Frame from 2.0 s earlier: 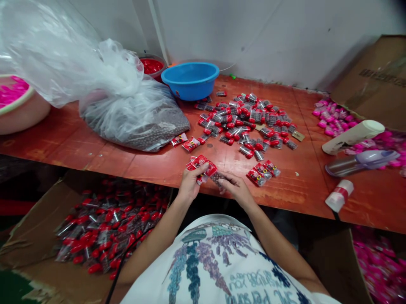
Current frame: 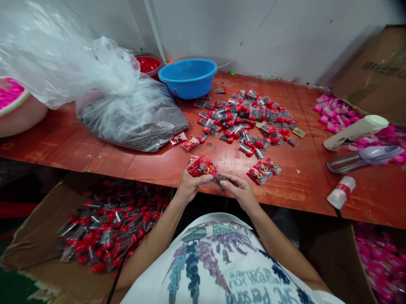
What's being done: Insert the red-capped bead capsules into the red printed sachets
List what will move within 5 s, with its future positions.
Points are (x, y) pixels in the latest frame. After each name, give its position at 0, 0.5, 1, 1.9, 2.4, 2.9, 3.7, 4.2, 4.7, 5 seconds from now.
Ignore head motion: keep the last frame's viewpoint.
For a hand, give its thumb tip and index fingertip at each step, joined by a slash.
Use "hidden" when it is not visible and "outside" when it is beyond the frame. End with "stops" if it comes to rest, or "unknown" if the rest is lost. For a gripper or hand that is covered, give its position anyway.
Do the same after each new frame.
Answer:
stack of red printed sachets: (195, 171) (198, 173) (201, 175) (218, 175) (208, 171) (201, 170) (194, 169) stops
red printed sachet: (205, 166) (209, 169) (212, 173) hidden hidden hidden hidden hidden hidden hidden
red-capped bead capsule: (246, 150) (246, 150) (246, 150) (246, 150) (242, 149) (221, 157) (214, 173) (216, 173) stops
left hand: (213, 177)/(209, 166) (217, 178)/(211, 164) (217, 177)/(213, 171) (227, 171)/(223, 168) (212, 162)/(209, 162) (202, 161)/(201, 160) (203, 162)/(199, 162) (207, 165)/(198, 158) (209, 169)/(203, 157) (210, 168)/(205, 159)
right hand: (222, 183)/(217, 176) (223, 180)/(220, 173) (221, 181)/(219, 170) (228, 174)/(226, 165) (241, 152)/(243, 148) (221, 165)/(215, 157) (217, 181)/(213, 163) (215, 182)/(216, 165) (219, 179)/(220, 164) (220, 178)/(219, 164)

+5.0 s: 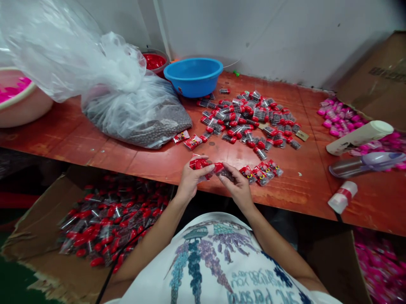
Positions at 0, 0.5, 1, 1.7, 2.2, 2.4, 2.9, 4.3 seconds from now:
stack of red printed sachets: (197, 167) (199, 168) (200, 167) (201, 169) (202, 168) (202, 168) (206, 165) (207, 171)
red-capped bead capsule: (221, 171) (223, 173) (224, 174) (226, 175) (226, 177) (228, 172) (231, 170) (225, 168)
red printed sachet: (203, 164) (206, 166) (207, 165) (209, 167) (210, 166) (214, 163) (218, 160) (218, 160)
left hand: (213, 167)/(208, 158) (216, 169)/(211, 161) (217, 167)/(212, 161) (217, 171)/(213, 161) (221, 172)/(214, 163) (222, 172)/(217, 164) (224, 169)/(219, 163) (226, 173)/(220, 167)

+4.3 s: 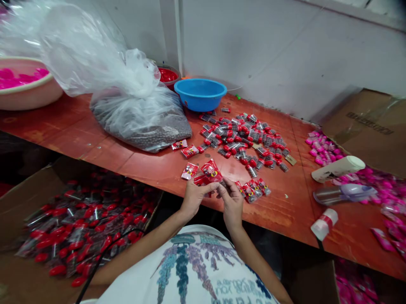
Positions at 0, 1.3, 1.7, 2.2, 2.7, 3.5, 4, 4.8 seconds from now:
stack of red printed sachets: (200, 180) (195, 179) (194, 179) (197, 179) (194, 178) (195, 182) (200, 182) (211, 187)
red-capped bead capsule: (218, 179) (216, 184) (217, 185) (218, 185) (216, 186) (219, 188) (222, 188) hidden
red printed sachet: (211, 171) (206, 176) (206, 177) (208, 177) (206, 178) (207, 180) (214, 182) (255, 187)
left hand: (217, 185)/(213, 178) (212, 183)/(209, 178) (213, 186)/(208, 170) (215, 186)/(210, 170) (213, 185)/(205, 169) (214, 188)/(210, 179) (216, 189)/(211, 171) (222, 187)/(218, 175)
right hand: (221, 187)/(222, 178) (216, 190)/(217, 181) (216, 191)/(217, 182) (218, 189)/(218, 182) (216, 191)/(215, 182) (215, 194)/(218, 179) (216, 195)/(219, 185) (260, 189)/(258, 185)

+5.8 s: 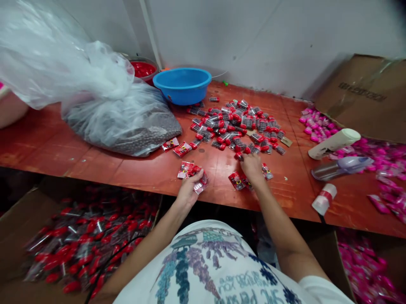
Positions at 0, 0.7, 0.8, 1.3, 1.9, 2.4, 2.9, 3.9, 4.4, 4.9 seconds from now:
red-capped bead capsule: (241, 156) (214, 175) (215, 176) (214, 177) (209, 181) (211, 182) (213, 184) (214, 186) (215, 182) (214, 180)
red printed sachet: hidden hidden hidden hidden (196, 169) (198, 169) (198, 170) (203, 174) stops
left hand: (203, 172)/(200, 170) (202, 170)/(199, 169) (201, 170)/(198, 168) (200, 169)/(197, 168) (204, 171)/(198, 170) (205, 171)/(199, 168) (205, 173)/(198, 169) (211, 184)/(206, 178) (211, 182)/(209, 177) (211, 180)/(207, 177)
right hand: (243, 160)/(243, 158) (217, 182)/(214, 173) (217, 183)/(214, 174) (216, 185)/(213, 175) (214, 187)/(209, 178) (216, 190)/(211, 177) (217, 190)/(212, 180) (219, 188)/(215, 184) (218, 186)/(219, 181) (216, 184)/(217, 179)

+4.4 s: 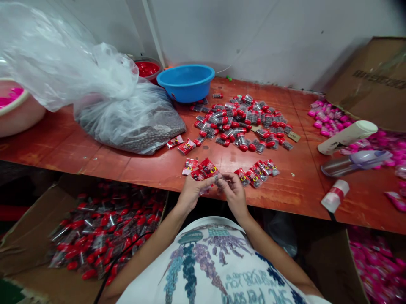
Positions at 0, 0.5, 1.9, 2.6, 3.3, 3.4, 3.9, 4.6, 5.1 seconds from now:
stack of red printed sachets: (198, 177) (197, 174) (209, 179) (210, 175) (204, 173) (204, 173) (200, 174) (196, 173) (194, 172)
red printed sachet: (209, 169) (208, 170) (254, 170) hidden hidden hidden hidden hidden hidden
red-capped bead capsule: (256, 147) (256, 147) (256, 147) (256, 147) (249, 147) (249, 147) (218, 165) (212, 172) (211, 173)
left hand: (215, 178)/(212, 173) (214, 176)/(211, 173) (214, 175)/(213, 168) (217, 171)/(213, 166) (204, 162)/(202, 162) (203, 162)/(201, 162) (201, 161)/(200, 160) (207, 165)/(202, 163) (205, 165)/(199, 163)
right hand: (221, 182)/(222, 176) (220, 180)/(220, 174) (259, 173)/(259, 170) (224, 171)/(219, 162) (246, 153)/(249, 148) (248, 152)/(249, 147) (220, 173)/(215, 165) (217, 178)/(215, 165) (217, 180)/(214, 166)

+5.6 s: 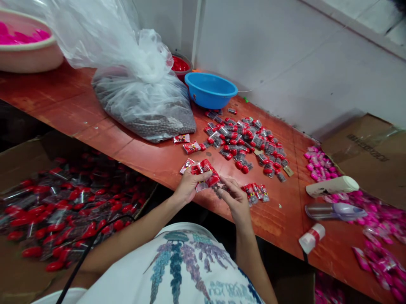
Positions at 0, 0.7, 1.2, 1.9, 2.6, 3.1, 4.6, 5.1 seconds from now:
stack of red printed sachets: (200, 176) (199, 177) (198, 174) (199, 174) (199, 173) (201, 174) (215, 187) (204, 180)
red-capped bead capsule: (216, 182) (216, 185) (218, 182) (223, 183) (225, 184) (224, 184) hidden hidden
red printed sachet: (207, 169) (208, 171) (208, 171) (208, 173) (209, 174) (211, 172) (250, 186) hidden
left hand: (213, 174)/(206, 168) (214, 177)/(208, 169) (212, 182)/(208, 174) (215, 182)/(210, 173) (216, 181)/(208, 172) (215, 182)/(210, 175) (222, 184)/(221, 175) (210, 175)/(208, 171)
right hand: (221, 191)/(221, 177) (221, 192)/(223, 177) (216, 192)/(223, 182) (218, 189)/(223, 183) (217, 191)/(218, 188) (219, 189)/(224, 184) (244, 192)/(246, 186) (218, 178)/(214, 169)

